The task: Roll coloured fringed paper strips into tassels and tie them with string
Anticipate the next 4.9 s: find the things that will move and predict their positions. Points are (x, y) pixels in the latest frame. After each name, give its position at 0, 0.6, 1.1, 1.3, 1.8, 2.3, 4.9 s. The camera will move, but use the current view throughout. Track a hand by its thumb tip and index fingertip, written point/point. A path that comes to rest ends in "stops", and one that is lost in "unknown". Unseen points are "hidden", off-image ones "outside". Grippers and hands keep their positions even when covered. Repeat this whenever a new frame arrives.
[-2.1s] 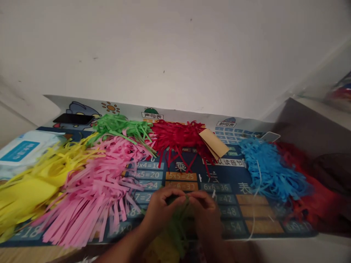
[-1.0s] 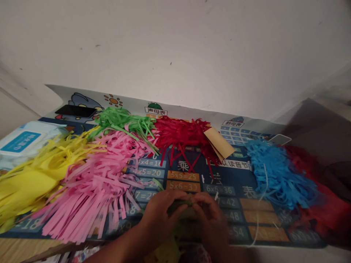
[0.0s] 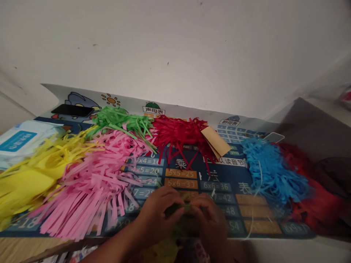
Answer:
multicoloured paper tassel bunch: (175, 238) (181, 231) (180, 227) (180, 225) (179, 221) (170, 246) outside
white string: (254, 197) (254, 197) (254, 197) (258, 197) (224, 198) (185, 217) outside
right hand: (193, 205)/(191, 210) (194, 202)/(192, 208) (248, 169)/(245, 170) (263, 161)/(263, 166) (226, 192)/(222, 198) (185, 219)/(184, 224) (112, 256)/(122, 250)

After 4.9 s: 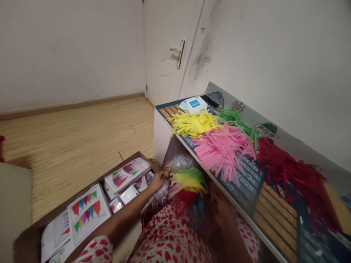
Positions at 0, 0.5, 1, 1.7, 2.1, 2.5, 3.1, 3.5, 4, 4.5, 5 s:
multicoloured paper tassel bunch: (189, 190) hidden hidden outside outside outside outside outside outside outside outside
white string: (171, 176) (183, 183) (301, 238) (280, 220) (270, 211) (262, 227) (251, 240) (234, 230) (215, 220) outside outside
left hand: (178, 179)/(178, 174) (181, 188)/(178, 191) (298, 208)/(284, 202) (289, 211)/(280, 200) (273, 192)/(262, 184) (260, 200)/(249, 192) (247, 239)/(249, 234) (256, 250)/(253, 251) (221, 195)/(221, 192) (266, 236)/(265, 240) (280, 232)/(286, 235)

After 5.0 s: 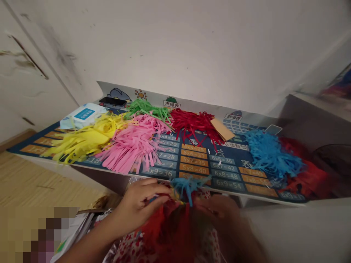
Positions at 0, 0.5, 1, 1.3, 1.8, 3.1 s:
multicoloured paper tassel bunch: (178, 223) (187, 218) (186, 236) (192, 242) (188, 223) (172, 261)
white string: (200, 219) (178, 191) (181, 191) (183, 191) (186, 191) (196, 224)
left hand: (167, 196)/(173, 193) (175, 191)/(176, 192) (195, 220)/(188, 211) (204, 215)/(191, 217) (181, 187)/(182, 188) (194, 253)/(203, 210)
right hand: (199, 210)/(196, 207) (211, 207)/(210, 201) (198, 208)/(197, 217) (201, 209)/(200, 213) (220, 203)/(218, 202) (193, 231)/(188, 233)

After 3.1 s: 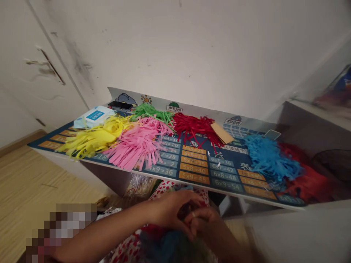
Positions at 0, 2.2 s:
multicoloured paper tassel bunch: (170, 245) (165, 203)
white string: (193, 214) (187, 228)
left hand: (191, 239)/(199, 202) (180, 204)/(181, 209)
right hand: (190, 219)/(186, 223) (227, 227)/(228, 196)

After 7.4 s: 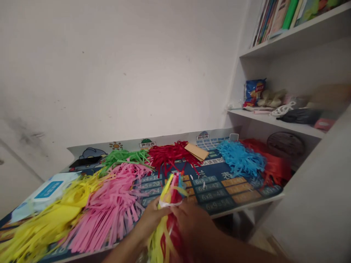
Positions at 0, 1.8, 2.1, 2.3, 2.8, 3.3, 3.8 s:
multicoloured paper tassel bunch: (167, 223) hidden (194, 191) stops
white string: (167, 205) hidden (185, 182) stops
white printed packaging box: hidden outside outside outside (192, 240) (166, 244) (174, 236)
right hand: (174, 222)/(168, 215) outside outside outside (213, 238)/(207, 237) (184, 221)/(183, 212) (206, 250)/(207, 256)

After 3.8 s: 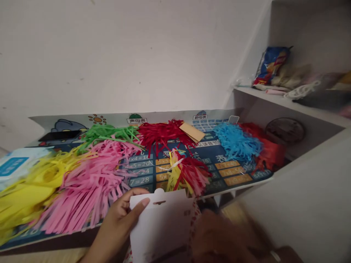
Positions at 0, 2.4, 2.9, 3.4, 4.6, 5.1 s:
white printed packaging box: (162, 228) outside outside outside (159, 255) outside
right hand: (198, 246)/(198, 248) outside outside/(111, 249) outside/(138, 210) (214, 224)/(207, 213) unknown

